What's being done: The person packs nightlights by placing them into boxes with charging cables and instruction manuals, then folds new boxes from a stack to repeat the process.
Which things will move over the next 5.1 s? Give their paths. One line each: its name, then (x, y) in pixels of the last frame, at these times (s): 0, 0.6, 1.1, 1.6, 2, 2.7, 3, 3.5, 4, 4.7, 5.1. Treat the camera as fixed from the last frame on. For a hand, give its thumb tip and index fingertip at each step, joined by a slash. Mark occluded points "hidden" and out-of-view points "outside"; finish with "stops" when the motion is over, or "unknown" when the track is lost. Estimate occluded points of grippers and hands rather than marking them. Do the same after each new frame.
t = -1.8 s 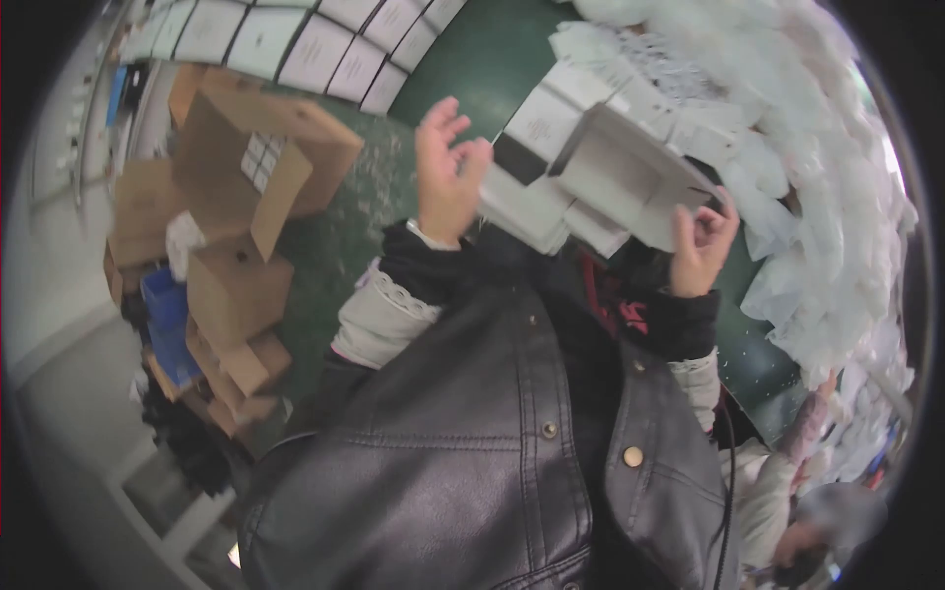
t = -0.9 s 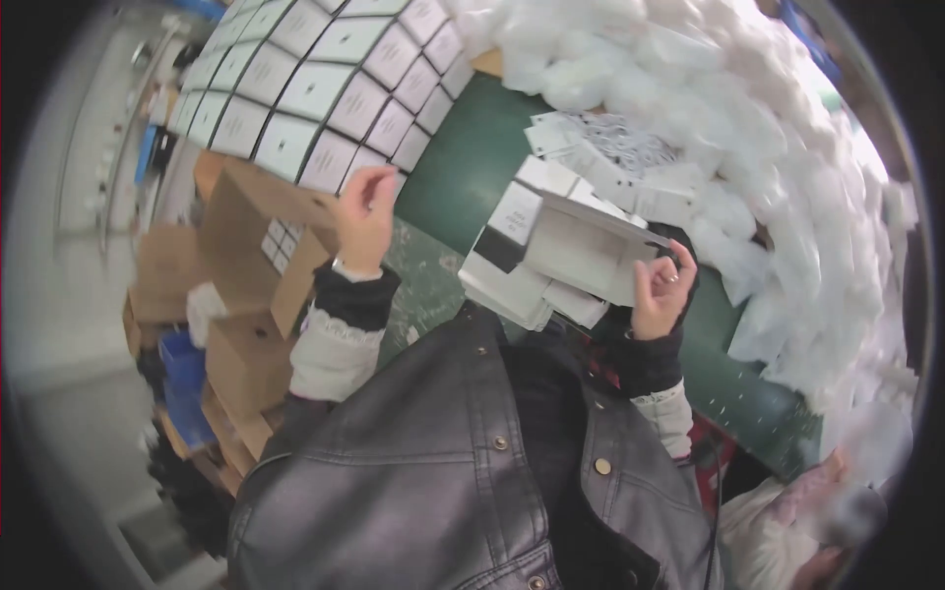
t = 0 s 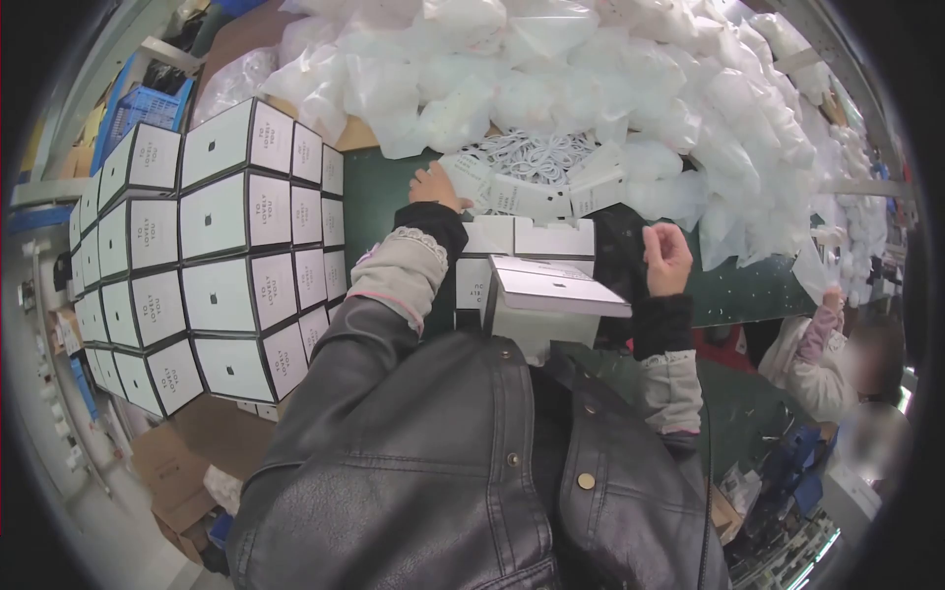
white nightlight box with black edges: (549, 302) (547, 301) (556, 276) (550, 275) (550, 275) (555, 289) (545, 279) (550, 280) (554, 269) stops
white instruction manual: (465, 177) (418, 178) (493, 233) (540, 270) (540, 270) (540, 270) (540, 270) hidden hidden hidden hidden
coiled white charging cable: hidden hidden hidden hidden (604, 142) (614, 318) hidden hidden hidden hidden hidden
nightlight in white foam bag: hidden hidden hidden hidden hidden hidden (382, 107) (378, 70) (480, 232) (617, 371) (546, 316)
left hand: (472, 203)/(431, 168) (397, 211)/(396, 201) (528, 290)/(541, 296) (531, 308)/(533, 314) (454, 338)/(460, 330) (550, 314)/(564, 297) (405, 145)/(390, 139) (402, 84)/(356, 85) (392, 181)/(414, 156) (609, 435)/(542, 334) (568, 351)/(536, 316)
right hand: (653, 225)/(654, 238) (595, 347)/(598, 251) (609, 249)/(594, 248) (565, 172)/(559, 170) (588, 159)/(596, 156) (627, 321)/(641, 314) (574, 270)/(574, 284) (568, 297)/(581, 296) (528, 350)/(638, 283) (644, 295)/(634, 285) (512, 336)/(494, 317)

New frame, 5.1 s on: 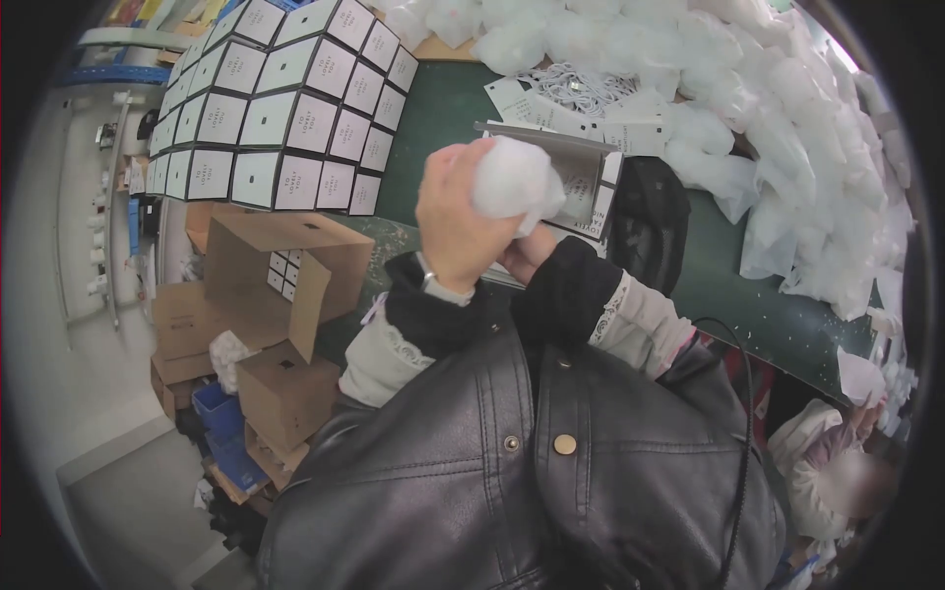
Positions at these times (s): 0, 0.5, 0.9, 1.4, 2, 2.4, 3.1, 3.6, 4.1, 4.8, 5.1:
white nightlight box with black edges: (573, 180) (565, 166) (558, 173) (556, 178) (558, 176) (560, 178) (549, 176) (501, 69) (303, 9) (291, 10) (291, 10)
nightlight in white foam bag: (515, 180) (570, 190) (570, 185) (544, 175) hidden hidden hidden hidden hidden hidden hidden
flat white nightlight box blank: (488, 174) (488, 174) (488, 174) (488, 174) (488, 174) (488, 174) (488, 174) (488, 174) (488, 174) (524, 184) (542, 183)
left hand: (516, 200)/(486, 145) (550, 179)/(537, 163) (563, 196)/(528, 155) (492, 143)/(481, 100) (521, 195)/(547, 145) (524, 197)/(558, 153) (520, 218)/(566, 175) (475, 51)/(476, 36) (269, 35)/outside (415, 25)/outside (531, 229)/(518, 150)
right hand: (490, 210)/(484, 197) (576, 207)/(622, 170) (594, 205)/(601, 177) (594, 178)/(630, 146) (582, 204)/(579, 162) (572, 213)/(557, 165) (584, 244)/(547, 185) (617, 221)/(646, 191) (570, 248)/(622, 211) (536, 249)/(584, 188) (545, 227)/(601, 174)

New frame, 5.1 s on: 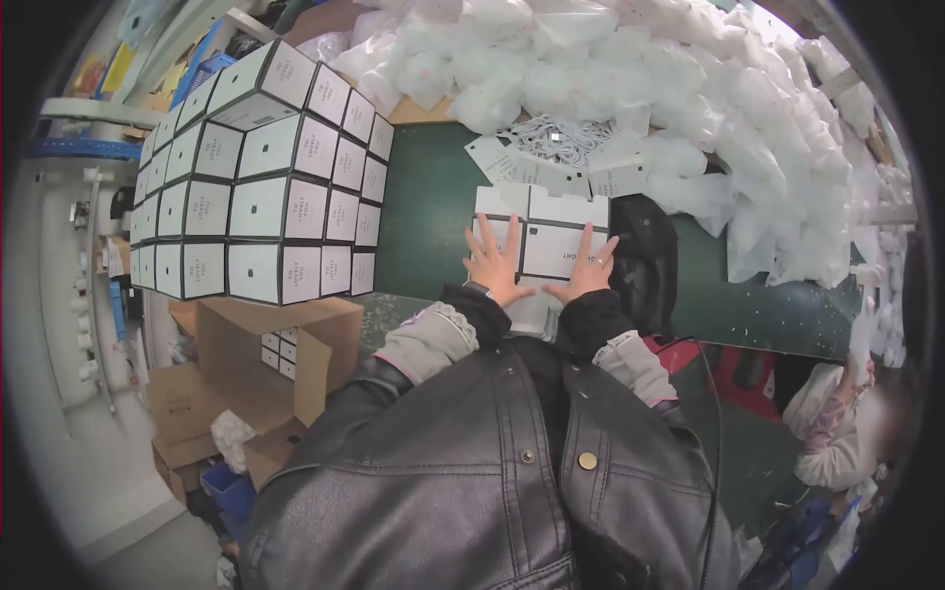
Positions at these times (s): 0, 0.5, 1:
flat white nightlight box blank: (539, 243) (527, 248) (471, 324)
left hand: (533, 287)/(511, 214) (516, 277)/(480, 214) (518, 313)/(489, 196)
right hand: (546, 284)/(592, 223) (551, 277)/(585, 211) (620, 247)/(647, 160)

